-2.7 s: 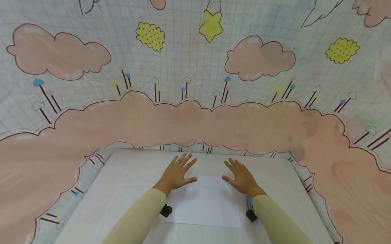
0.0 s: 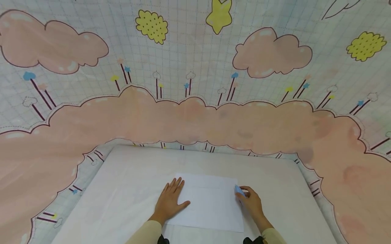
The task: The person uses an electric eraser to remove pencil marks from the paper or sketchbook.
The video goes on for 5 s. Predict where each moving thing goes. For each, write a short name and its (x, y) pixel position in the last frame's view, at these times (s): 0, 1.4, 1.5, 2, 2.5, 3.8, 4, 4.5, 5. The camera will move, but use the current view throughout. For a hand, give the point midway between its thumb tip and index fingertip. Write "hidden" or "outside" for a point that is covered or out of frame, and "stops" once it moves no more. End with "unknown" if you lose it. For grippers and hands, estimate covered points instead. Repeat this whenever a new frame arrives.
blue electric eraser: (241, 192) (230, 194) (230, 194) (229, 192) stops
right hand: (234, 190) (224, 190) stops

